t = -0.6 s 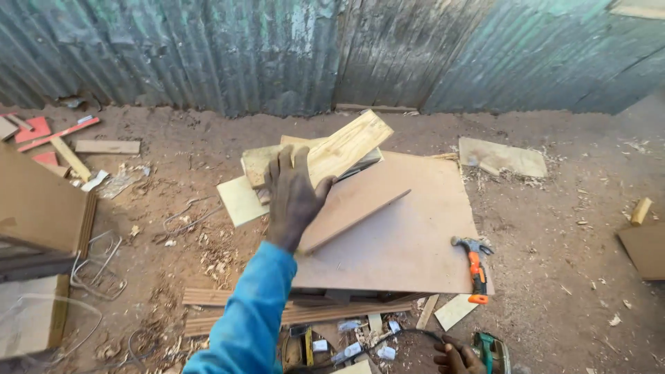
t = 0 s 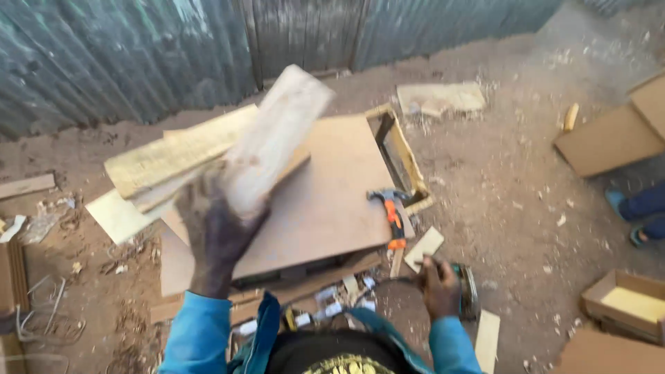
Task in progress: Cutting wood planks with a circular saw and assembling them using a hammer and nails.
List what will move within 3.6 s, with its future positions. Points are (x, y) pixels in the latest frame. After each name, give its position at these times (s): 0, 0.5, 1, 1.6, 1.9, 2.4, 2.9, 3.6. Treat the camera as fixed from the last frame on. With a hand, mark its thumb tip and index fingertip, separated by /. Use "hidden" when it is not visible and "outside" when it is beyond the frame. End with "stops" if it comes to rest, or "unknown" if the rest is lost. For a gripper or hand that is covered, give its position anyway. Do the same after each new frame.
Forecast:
short pale wooden plank: (272, 140) (345, 216) (383, 229) (399, 261) (387, 253) (384, 231) (384, 221) (382, 217)
claw hammer with orange and black handle: (393, 215) (399, 227) (448, 275) (473, 294) (461, 289) (527, 247) (530, 185) (465, 195)
left hand: (265, 198)/(226, 166) (342, 251)/(331, 222) (402, 252)/(403, 217) (423, 234)/(412, 245) (406, 237)/(368, 208) (406, 221)/(394, 186) (409, 212)/(395, 183) (406, 207)/(393, 178)
right hand: (428, 260)/(421, 259) (396, 237)/(410, 219) (457, 278)/(447, 283) (484, 296)/(475, 307) (474, 292)/(454, 298) (524, 265)/(520, 262) (520, 201)/(515, 199) (460, 202)/(455, 206)

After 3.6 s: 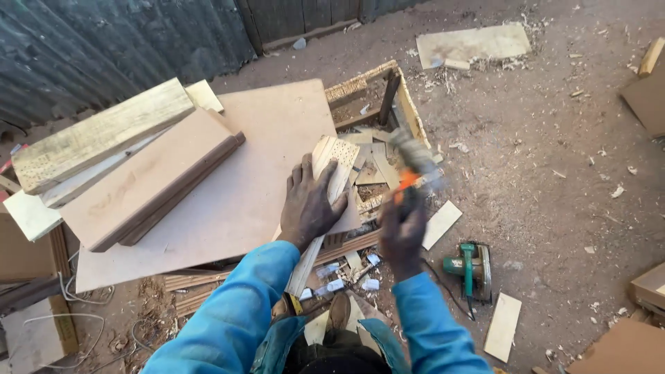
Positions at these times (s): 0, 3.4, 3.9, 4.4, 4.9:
claw hammer with orange and black handle: (408, 183) hidden hidden outside (460, 262)

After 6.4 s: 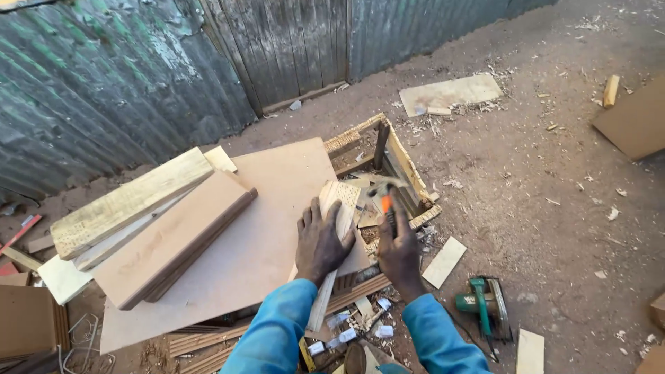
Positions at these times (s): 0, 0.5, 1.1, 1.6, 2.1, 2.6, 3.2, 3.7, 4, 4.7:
claw hammer with orange and black handle: (387, 206) (424, 186) (423, 187) (391, 210) (410, 201) (406, 240) (421, 232) (386, 227) (453, 182) (414, 206)
right hand: (381, 218)/(391, 190) (410, 207)/(424, 182) (418, 211)/(430, 186) (384, 220)/(389, 205) (405, 212)/(416, 193) (398, 249)/(406, 233) (417, 244)/(422, 223) (387, 232)/(394, 218) (438, 198)/(461, 177) (412, 215)/(422, 196)

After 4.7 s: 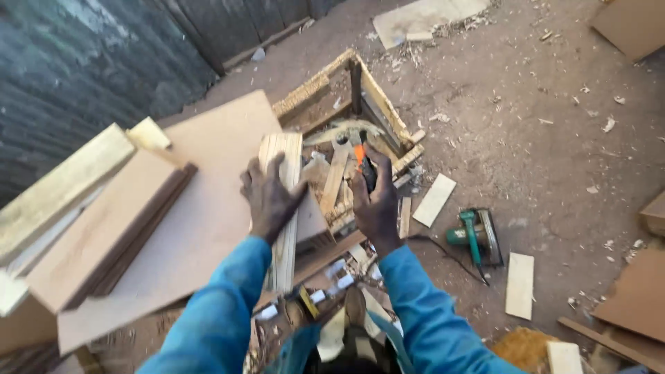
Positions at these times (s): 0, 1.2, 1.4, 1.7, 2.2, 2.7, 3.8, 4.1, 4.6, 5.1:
short pale wooden plank: (279, 208) (253, 184) (254, 181) (253, 176) (252, 176) (250, 176) (252, 200) (252, 190) (125, 226) (223, 177)
claw hammer with orange and black handle: (361, 157) (287, 144) (254, 77) (305, 160) (289, 159) (287, 164) (312, 220) (376, 244) (398, 233) (329, 226)
left hand: (307, 181)/(282, 153) (262, 172)/(259, 168) (262, 173)/(261, 169) (261, 168)/(263, 166) (267, 167)/(267, 167) (264, 167)/(265, 165) (270, 175)/(267, 168) (252, 199)/(247, 189) (99, 230)/(84, 226) (212, 105)/(190, 100)
right hand: (359, 167)/(370, 143) (282, 164)/(287, 139) (262, 139)/(264, 103) (316, 178)/(309, 156) (302, 178)/(295, 156) (296, 192)/(290, 170) (308, 239)/(318, 210) (372, 264)/(378, 242) (396, 256)/(404, 235) (326, 259)/(334, 220)

